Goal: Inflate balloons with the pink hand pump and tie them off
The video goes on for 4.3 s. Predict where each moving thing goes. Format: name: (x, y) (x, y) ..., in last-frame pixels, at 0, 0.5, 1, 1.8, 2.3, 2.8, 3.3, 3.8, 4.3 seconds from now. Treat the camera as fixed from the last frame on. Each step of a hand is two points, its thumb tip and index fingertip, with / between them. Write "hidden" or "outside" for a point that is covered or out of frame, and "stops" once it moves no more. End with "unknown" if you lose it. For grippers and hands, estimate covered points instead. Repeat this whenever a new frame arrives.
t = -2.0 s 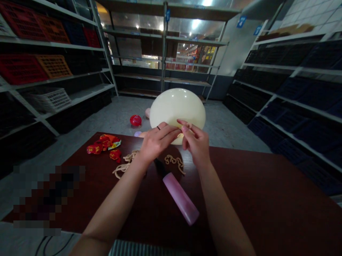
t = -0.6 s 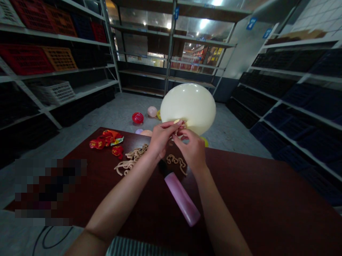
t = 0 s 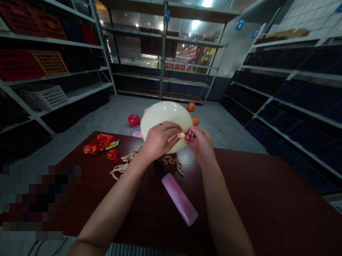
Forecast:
cream inflated balloon: (166, 121) (165, 118) (182, 112) (184, 125) (184, 120) (178, 125) (176, 130) (182, 119) (176, 120)
beige tying cord: (182, 135) (181, 132) (184, 134) (174, 131) (180, 135) (178, 135) (169, 129) (179, 128) (184, 128)
left hand: (181, 135)/(183, 136) (180, 132)/(181, 132) (179, 134)/(180, 134) (173, 127)/(172, 131) (180, 132)/(182, 130) (180, 132)/(181, 129) (173, 122)/(168, 117) (179, 129)/(184, 125) (180, 132)/(182, 128)
right hand: (189, 127)/(190, 135) (184, 130)/(185, 139) (187, 130)/(184, 141) (179, 138)/(177, 140) (173, 142)/(173, 137) (167, 137)/(169, 137) (167, 134)/(166, 137) (180, 128)/(178, 132) (185, 130)/(182, 132)

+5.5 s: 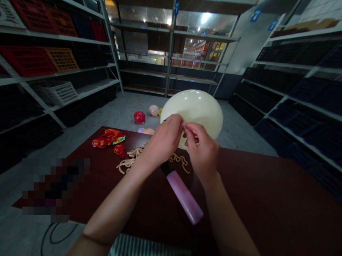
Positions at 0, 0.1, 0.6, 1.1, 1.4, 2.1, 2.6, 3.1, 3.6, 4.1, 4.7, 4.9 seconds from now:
cream inflated balloon: (192, 115) (195, 112) (187, 106) (200, 95) (208, 89) (217, 100) (205, 102) (201, 104) (198, 97) (200, 100) (199, 121) (199, 117)
beige tying cord: (184, 125) (184, 126) (193, 128) (183, 123) (176, 122) (180, 123) (178, 123) (175, 122) (172, 122) (173, 123) (181, 125) (185, 127)
left hand: (183, 124)/(182, 129) (183, 125)/(183, 129) (192, 132)/(195, 128) (184, 118)/(179, 123) (170, 107)/(168, 117) (174, 107)/(178, 117) (168, 109)/(167, 111) (167, 109)/(163, 111) (161, 108)/(158, 110) (161, 107)/(157, 111) (179, 120)/(179, 118) (184, 126)/(184, 125)
right hand: (187, 129)/(182, 127) (187, 129)/(183, 128) (194, 126)/(193, 128) (189, 127)/(187, 129) (190, 130)/(185, 132) (183, 133)/(180, 128) (192, 126)/(186, 133) (190, 127)/(185, 134) (187, 131)/(182, 135) (191, 133)/(184, 137) (218, 122)/(208, 125) (227, 122)/(216, 125)

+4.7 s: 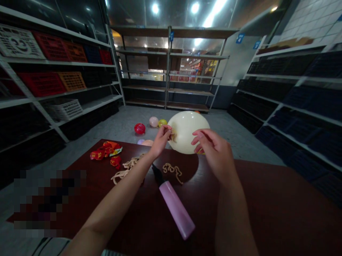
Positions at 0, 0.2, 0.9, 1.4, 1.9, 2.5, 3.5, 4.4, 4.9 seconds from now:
cream inflated balloon: (188, 132) (190, 128) (152, 135) hidden hidden hidden hidden hidden hidden
pink hand pump: (175, 205) (175, 205) (175, 205) (176, 203) (174, 197) (181, 189) (179, 194) (177, 195) (172, 204)
red balloon with gold print: (115, 161) (115, 161) (115, 161) (115, 161) (110, 158) (164, 166) (162, 165) (148, 158) (139, 155)
left hand: (171, 131)/(170, 129) (177, 136)/(177, 136) (147, 148)/(151, 147) (112, 161)/(112, 157) (115, 157)/(111, 156) (168, 165)/(167, 163) (162, 163)/(170, 176) (153, 158)/(157, 156) (141, 153)/(145, 146)
right hand: (197, 133)/(192, 135) (205, 132)/(198, 135) (179, 146)/(177, 151) (162, 193)/(165, 181) (168, 179)/(167, 180) (180, 170)/(169, 169) (178, 174)/(167, 175) (172, 176)/(163, 177) (164, 184)/(155, 184)

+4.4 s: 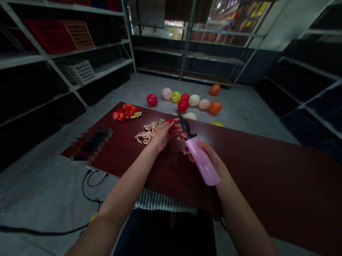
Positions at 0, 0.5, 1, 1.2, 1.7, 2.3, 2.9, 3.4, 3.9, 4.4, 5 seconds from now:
pink hand pump: (201, 157) (196, 163) (198, 162) (199, 162) (200, 160) (199, 161) (180, 159) (164, 147) (173, 151) (172, 146) (192, 141)
red balloon with gold print: (170, 122) (161, 119) (164, 119) (166, 121) (170, 121) (169, 120) (157, 123) (126, 123) (131, 132) (92, 99) (163, 98)
left hand: (175, 123)/(179, 121) (163, 117)/(167, 111) (169, 119)/(170, 112) (172, 119)/(175, 115) (176, 121)/(181, 118) (171, 118)/(179, 120) (157, 110)/(165, 120) (138, 104)/(148, 112) (140, 120)/(145, 125) (103, 90)/(115, 108) (173, 97)/(175, 115)
right hand: (197, 141)/(184, 141) (189, 146)/(177, 146) (190, 144)/(178, 145) (191, 144)/(178, 145) (193, 141)/(179, 143) (191, 140)/(178, 143) (175, 162)/(169, 147) (168, 157)/(169, 141) (181, 156)/(182, 144) (180, 153)/(181, 141) (192, 150)/(197, 137)

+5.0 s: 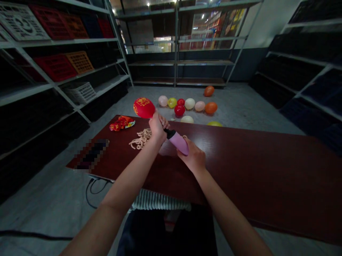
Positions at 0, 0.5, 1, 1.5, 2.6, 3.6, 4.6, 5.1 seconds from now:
pink hand pump: (176, 141) (169, 144) (167, 144) (175, 140) (166, 145) (169, 145) (182, 139) (170, 143)
red balloon with gold print: (144, 108) (124, 120) (85, 107) (128, 103) (77, 110) (116, 119) (142, 105) (114, 117)
left hand: (154, 105)/(158, 120) (137, 114)/(142, 127) (100, 97)/(109, 114) (143, 101)/(148, 114) (98, 103)/(106, 117) (133, 114)/(136, 125) (158, 102)/(163, 118) (131, 111)/(136, 123)
right hand: (180, 149)/(183, 137) (174, 152)/(176, 142) (172, 154)/(174, 143) (177, 149)/(181, 137) (171, 154)/(174, 144) (173, 153)/(176, 143) (181, 145)/(185, 136) (174, 151)/(178, 142)

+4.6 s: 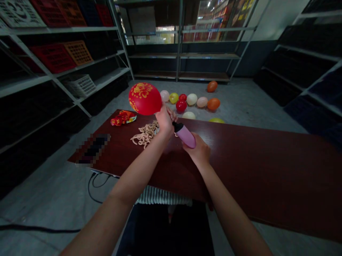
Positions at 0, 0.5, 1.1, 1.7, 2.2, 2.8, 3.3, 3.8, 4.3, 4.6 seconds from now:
pink hand pump: (185, 135) (173, 139) (177, 136) (178, 136) (168, 143) (179, 134) (182, 134) (169, 142) (177, 137) (186, 132)
red balloon with gold print: (145, 99) (115, 111) (81, 81) (133, 106) (87, 118) (109, 71) (140, 82) (100, 118) (78, 70) (146, 67)
left hand: (162, 96)/(167, 113) (133, 105)/(138, 118) (111, 79)/(123, 99) (152, 101)/(157, 118) (112, 113)/(114, 122) (134, 67)/(144, 91) (166, 91)/(169, 110) (121, 114)/(125, 124) (106, 63)/(115, 88) (172, 67)/(174, 90)
right hand: (184, 142)/(188, 133) (177, 148)/(181, 138) (179, 147)/(184, 135) (179, 145)/(184, 134) (174, 151)/(179, 144) (179, 145)/(186, 134) (181, 143)/(188, 133) (176, 149)/(180, 141) (178, 147)/(183, 138) (183, 142)/(190, 133)

